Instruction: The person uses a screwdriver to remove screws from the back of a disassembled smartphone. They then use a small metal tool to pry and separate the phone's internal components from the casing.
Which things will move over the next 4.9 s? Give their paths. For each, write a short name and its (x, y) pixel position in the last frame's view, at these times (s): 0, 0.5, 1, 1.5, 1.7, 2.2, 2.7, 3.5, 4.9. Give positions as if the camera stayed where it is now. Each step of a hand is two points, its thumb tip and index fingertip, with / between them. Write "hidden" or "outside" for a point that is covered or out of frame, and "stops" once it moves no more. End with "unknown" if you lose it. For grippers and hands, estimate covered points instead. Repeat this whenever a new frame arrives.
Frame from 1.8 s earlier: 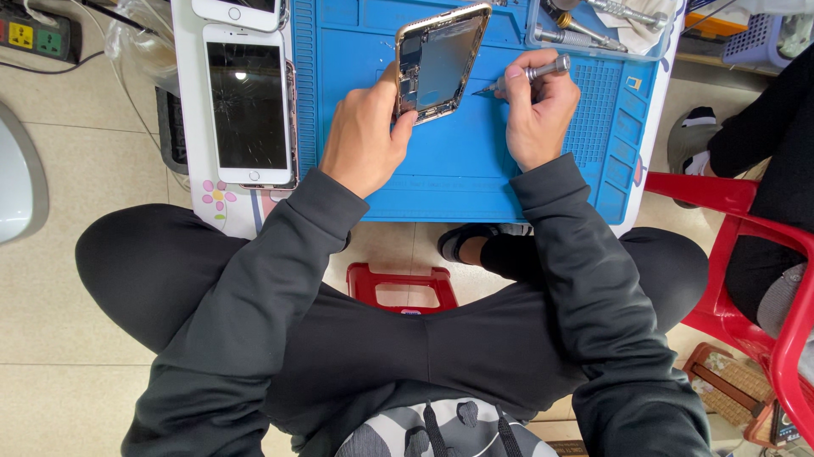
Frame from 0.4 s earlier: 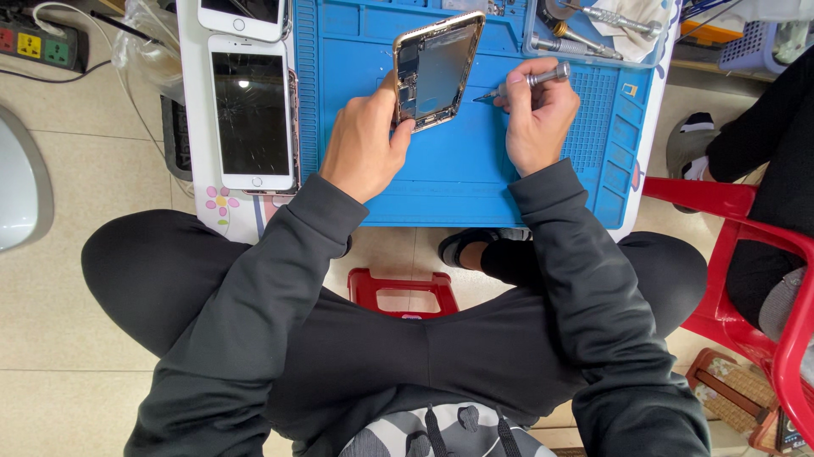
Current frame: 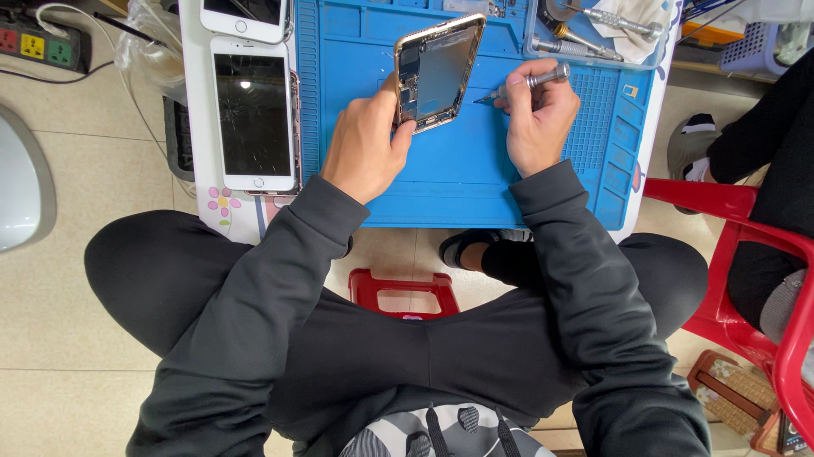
opened gold phone casing: (438, 72) (437, 73) (437, 72) (437, 72) (436, 74) (475, 116) (484, 135) (513, 155) (509, 169)
silver precision screwdriver: (524, 84) (524, 85) (546, 98) (499, 90) (502, 74) (648, 66) (627, 76) (636, 88) (619, 144)
left hand: (409, 121)/(409, 93) (409, 121)/(407, 73) (410, 122)/(406, 76) (411, 121)/(405, 87) (410, 122)/(400, 109) (432, 141)/(447, 118) (448, 161)/(459, 140) (522, 124)/(538, 134) (524, 142)/(532, 154)
right hand: (516, 72)/(512, 80) (515, 71)/(511, 80) (533, 80)/(519, 56) (497, 111)/(476, 116) (488, 103)/(481, 104) (577, 75)/(597, 70) (547, 107)/(574, 97) (551, 119)/(588, 100) (555, 169)/(570, 179)

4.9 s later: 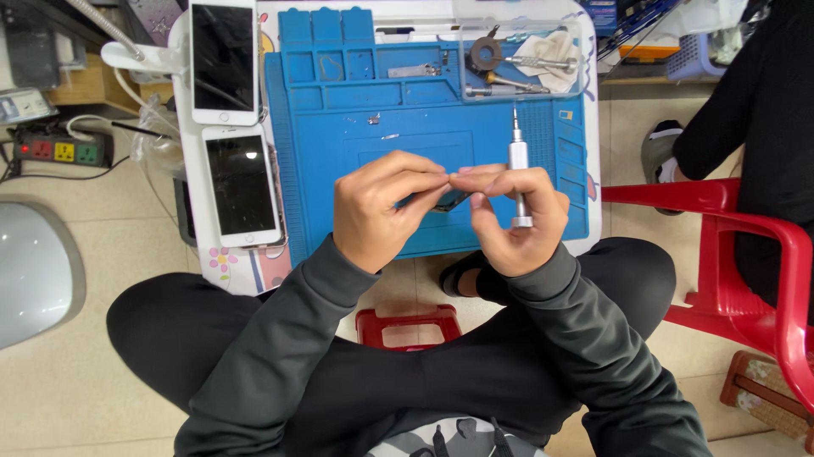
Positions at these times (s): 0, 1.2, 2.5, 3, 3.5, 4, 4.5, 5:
opened gold phone casing: (435, 196) (420, 188) (431, 180) stops
silver precision screwdriver: (519, 163) (494, 153) (521, 139) (576, 150) (541, 164) (538, 169) (539, 171) (536, 163)
left hand: (443, 172)/(450, 181) (446, 178)/(439, 182) (470, 167)/(464, 170) (468, 170)/(466, 175) stops
right hand: (475, 190)/(486, 196) (457, 179)/(460, 182) (508, 135)/(491, 136) (595, 150)/(567, 138) (527, 162)/(524, 157) (522, 166)/(520, 162) (518, 170)/(517, 166) (521, 161)/(516, 160)

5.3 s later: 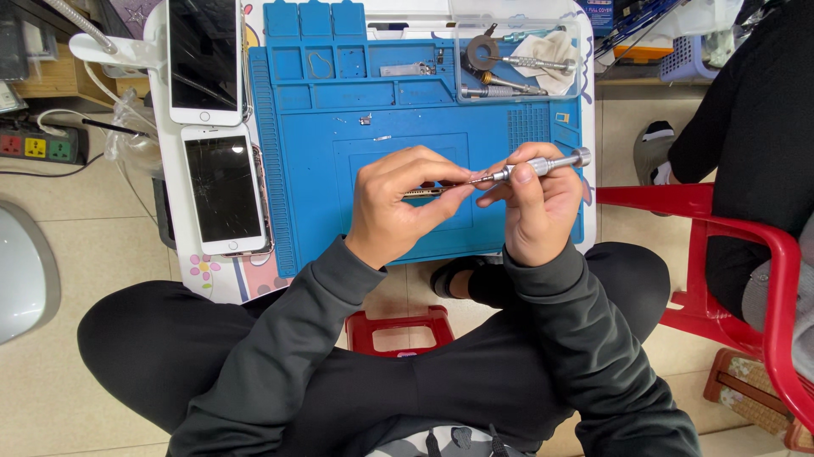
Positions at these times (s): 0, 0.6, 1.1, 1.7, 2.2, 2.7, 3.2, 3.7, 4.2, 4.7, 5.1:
opened gold phone casing: (427, 190) (429, 170) (395, 141) (398, 139) (401, 143) (402, 143) (400, 143) (400, 140) (399, 136) stops
silver precision screwdriver: (532, 168) (538, 145) (480, 161) (440, 175) (434, 178) (432, 177) (430, 177) (425, 173) (421, 174) stops
left hand: (469, 181)/(472, 177) (420, 168)/(429, 147) (387, 146)/(386, 129) (387, 142)/(386, 141) (391, 148)/(383, 152) (389, 148)/(381, 153) (388, 148)/(387, 145) (385, 145)/(393, 135) (385, 143)/(389, 138) stops
right hand: (523, 163)/(513, 161) (548, 141)/(527, 136) (478, 152)/(464, 156) (419, 174)/(417, 172) (414, 175)/(414, 172) (412, 175)/(412, 174) (410, 176)/(410, 173) (401, 175)/(404, 171) (398, 177)/(400, 173) stops

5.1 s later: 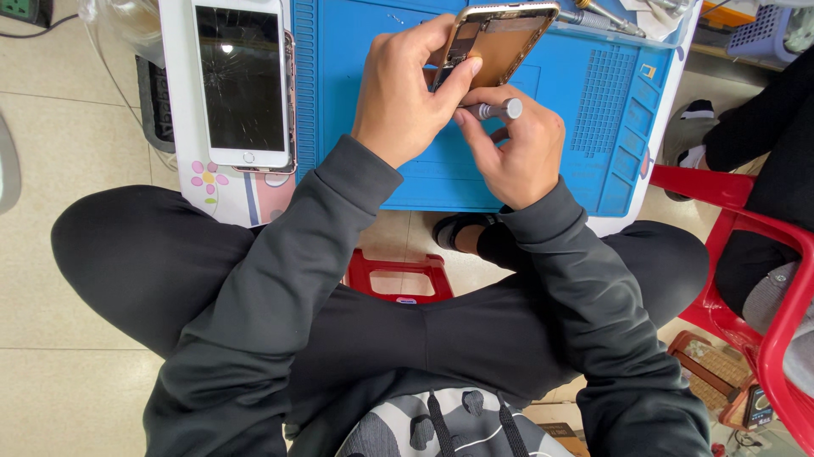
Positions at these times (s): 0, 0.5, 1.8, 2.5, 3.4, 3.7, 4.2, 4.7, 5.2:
opened gold phone casing: (496, 47) (494, 46) (479, 39) (485, 36) (490, 40) (490, 42) (489, 38) (495, 44) (498, 49)
silver precision screwdriver: (490, 110) (494, 108) (474, 82) (483, 73) (482, 77) (476, 79) (479, 83) (482, 79) (488, 81)
left hand: (473, 57)/(475, 56) (473, 55)/(481, 43) (478, 45)/(484, 20) (460, 21)/(456, 56) (464, 26)/(464, 54) (465, 29)/(481, 36) (464, 27)/(449, 63) (470, 33)/(493, 23) (474, 36)/(474, 56)
right hand: (461, 109)/(464, 103) (465, 107)/(466, 101) (478, 72)/(483, 37) (467, 60)/(471, 37) (466, 67)/(471, 39) (464, 68)/(473, 50) (473, 73)/(465, 48) (469, 71)/(478, 55) (480, 70)/(487, 53)

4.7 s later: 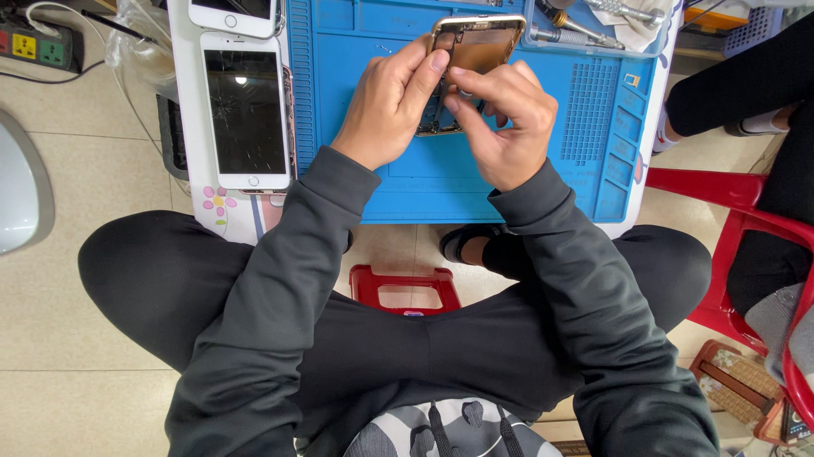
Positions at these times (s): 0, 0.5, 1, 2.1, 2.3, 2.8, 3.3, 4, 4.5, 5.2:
opened gold phone casing: (468, 67) (471, 71) (478, 76) (451, 57) (455, 64) (454, 65) (463, 66) (483, 74) stops
silver precision screwdriver: (460, 99) (466, 100) (465, 104) hidden hidden hidden (512, 160) (524, 123) (496, 113) (478, 115)
left hand: (443, 59)/(467, 48) (446, 62)/(451, 78) (450, 68)/(468, 61) (411, 21)/(419, 57) (413, 20)/(409, 64) (418, 21)/(424, 57) (443, 36)/(454, 38) (463, 74)/(478, 56) stops
right hand: (448, 92)/(454, 77) (458, 90)/(462, 76) (447, 98)/(463, 90) (502, 139)/(495, 173) (506, 145)/(497, 177) (506, 152)/(491, 179) (499, 153)/(481, 167) (514, 113)/(518, 122) (489, 104)/(488, 110) (466, 108)/(482, 113)

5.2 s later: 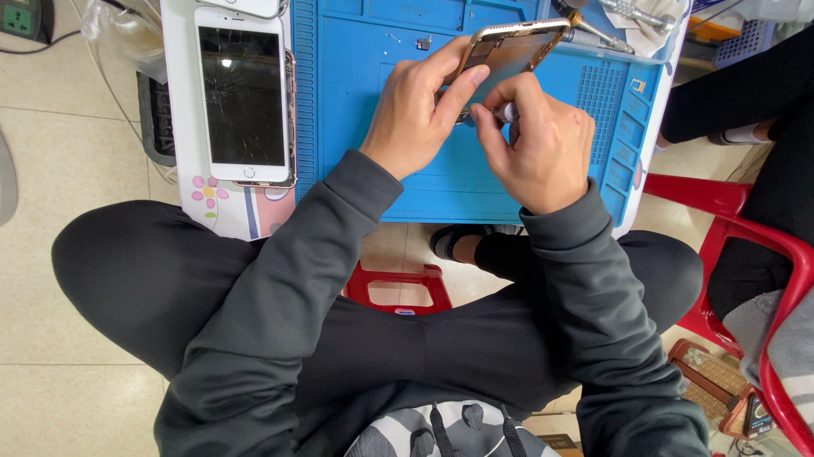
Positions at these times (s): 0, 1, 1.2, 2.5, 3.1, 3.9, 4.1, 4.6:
right hand: (481, 106)/(498, 112) (499, 119)/(481, 96) (503, 106)/(486, 94) (499, 114)/(505, 108) (493, 117)/(499, 109) (484, 111)/(492, 111) (494, 120)/(495, 110) (494, 122)/(490, 117)

